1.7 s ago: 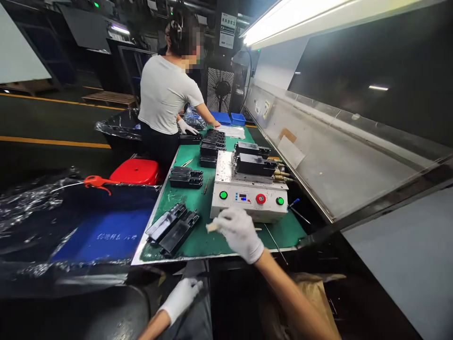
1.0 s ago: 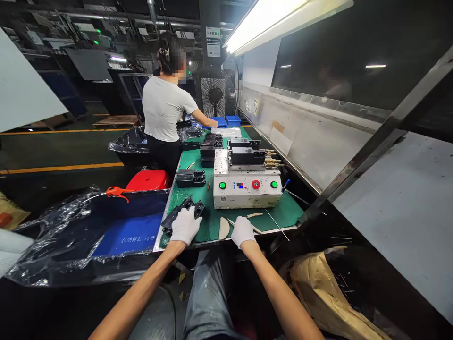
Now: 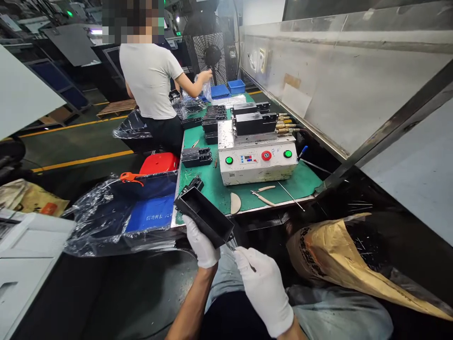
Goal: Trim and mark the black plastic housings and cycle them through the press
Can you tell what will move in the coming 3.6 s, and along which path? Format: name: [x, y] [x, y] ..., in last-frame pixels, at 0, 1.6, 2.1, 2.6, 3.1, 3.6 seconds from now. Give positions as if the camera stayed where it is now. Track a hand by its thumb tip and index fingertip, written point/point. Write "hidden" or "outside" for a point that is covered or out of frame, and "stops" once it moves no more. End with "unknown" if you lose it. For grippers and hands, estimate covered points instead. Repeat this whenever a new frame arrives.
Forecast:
black plastic housing: [205, 216] hidden hidden hidden [260, 264] [261, 256]
thin metal trimming knife: [235, 247] [276, 216] [264, 244] [265, 244] [270, 246] hidden
right hand: [237, 252]/[231, 259] [279, 220]/[276, 219] [264, 244]/[253, 252] [265, 242]/[254, 251] [269, 241]/[255, 251] [271, 239]/[254, 241]

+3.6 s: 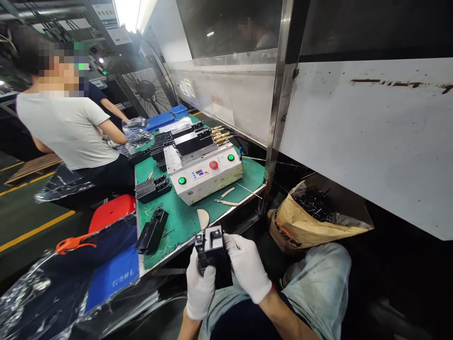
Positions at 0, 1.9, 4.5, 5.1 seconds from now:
black plastic housing: [213, 253] [209, 263] [182, 239] [174, 216]
black plastic housing: [152, 230] [152, 230] [152, 230] [155, 221]
thin metal trimming knife: hidden [209, 230] hidden [227, 241]
left hand: [210, 262]/[205, 246] [197, 238]/[211, 231] [183, 227]/[180, 227] [163, 222]/[150, 221]
right hand: [222, 234]/[215, 243] [210, 228]/[225, 239] unknown

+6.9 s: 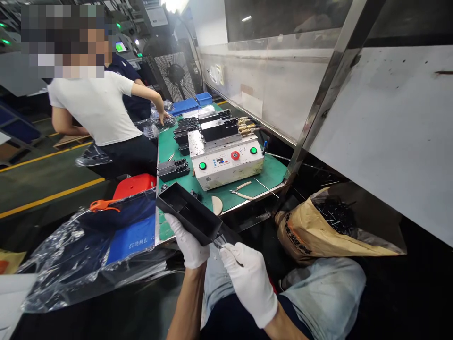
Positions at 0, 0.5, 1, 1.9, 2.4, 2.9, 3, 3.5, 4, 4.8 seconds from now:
black plastic housing: [189, 213] [192, 219] [207, 218] [225, 240] [234, 252] [231, 245] [232, 245] [230, 231] [227, 237] [221, 248]
thin metal trimming knife: [224, 246] [230, 231] [233, 243] [244, 233] [259, 207] [237, 226] [238, 225] [245, 218] [235, 216] [220, 221]
left hand: [167, 213]/[184, 197] [168, 216]/[186, 200] [192, 209]/[209, 202] [218, 220]/[232, 226] [219, 231]/[232, 228] [218, 231]/[224, 223] [220, 231]/[225, 223] [233, 240]/[220, 228] unknown
right hand: [224, 248]/[225, 267] [236, 234]/[232, 243] [240, 244]/[236, 246] [249, 231]/[249, 234] [261, 212]/[255, 218] [237, 225]/[232, 238] [237, 224]/[231, 237] [246, 221]/[236, 228] [243, 216]/[239, 232] [225, 218]/[238, 228]

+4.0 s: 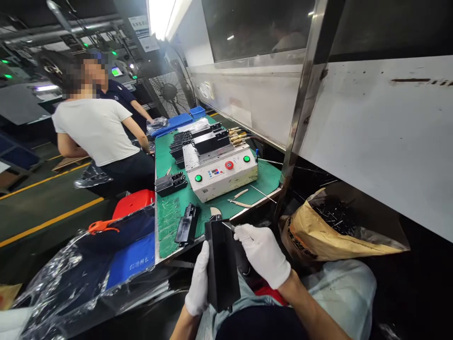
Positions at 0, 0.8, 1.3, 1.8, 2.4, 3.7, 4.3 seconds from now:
black plastic housing: [223, 249] [220, 260] [215, 233] [184, 227] [172, 219] [205, 270] [214, 273]
thin metal trimming knife: [230, 227] [219, 233] [218, 272] [219, 230] [220, 205] [216, 212] [216, 212]
blue marker pen: [257, 153] [257, 153] [257, 153] [257, 153] [257, 153] [235, 206] [233, 211]
right hand: [238, 226]/[236, 242] [220, 230]/[235, 239] [221, 263]/[241, 276] unknown

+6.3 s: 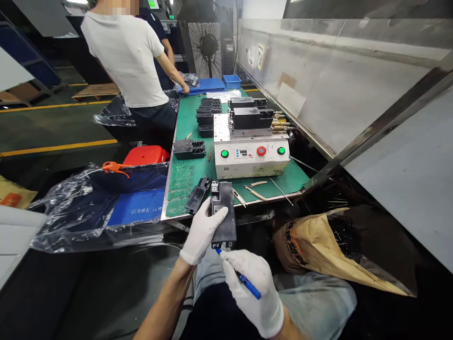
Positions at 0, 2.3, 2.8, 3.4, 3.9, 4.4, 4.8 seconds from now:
black plastic housing: [198, 195] [198, 195] [198, 195] [198, 195] [198, 195] [205, 188] [202, 204]
black plastic housing: [223, 214] [197, 242] [197, 251] [199, 256] [188, 166] [188, 160] [188, 160]
blue marker pen: [239, 275] [279, 208] [272, 211] [279, 203] [290, 246] [287, 250] [237, 258]
left hand: [227, 207]/[224, 196] [214, 221]/[226, 236] [217, 233]/[231, 249] [218, 236]/[235, 250] [192, 169]/[190, 161] [211, 192]/[203, 184] [202, 194]/[199, 186]
right hand: [229, 265]/[220, 262] [270, 198]/[259, 204] [265, 202]/[255, 210] [272, 195]/[260, 200] [287, 238]/[277, 239] [278, 239]/[271, 239] [228, 252]/[219, 248]

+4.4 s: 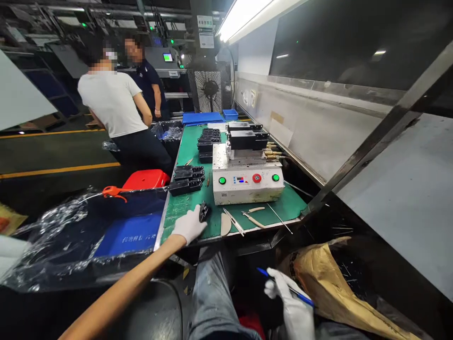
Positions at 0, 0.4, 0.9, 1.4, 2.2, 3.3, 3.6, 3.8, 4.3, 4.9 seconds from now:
black plastic housing: [202, 215] [197, 236] [205, 237] [180, 238] [185, 241] [193, 293] [197, 300] [197, 310] [222, 308] [220, 308]
blue marker pen: [286, 287] [231, 298] [227, 310] [240, 305] [215, 320] [274, 241] [260, 235] [269, 236] [266, 240] [258, 235]
left hand: [207, 219]/[200, 210] [198, 223]/[195, 214] [206, 222]/[204, 211] [184, 216]/[197, 208] [192, 219]/[203, 208] [211, 265]/[217, 286] [217, 270]/[215, 298] [217, 272]/[219, 298] [228, 294]/[227, 268] [228, 296]/[233, 269]
right hand: [275, 274]/[269, 273] [222, 291]/[212, 285] [217, 297]/[208, 292] [231, 291]/[221, 286] [205, 307]/[194, 302] [262, 229]/[251, 238] [251, 225]/[240, 234] [257, 224]/[247, 233] [256, 229]/[250, 244] [247, 227]/[242, 240]

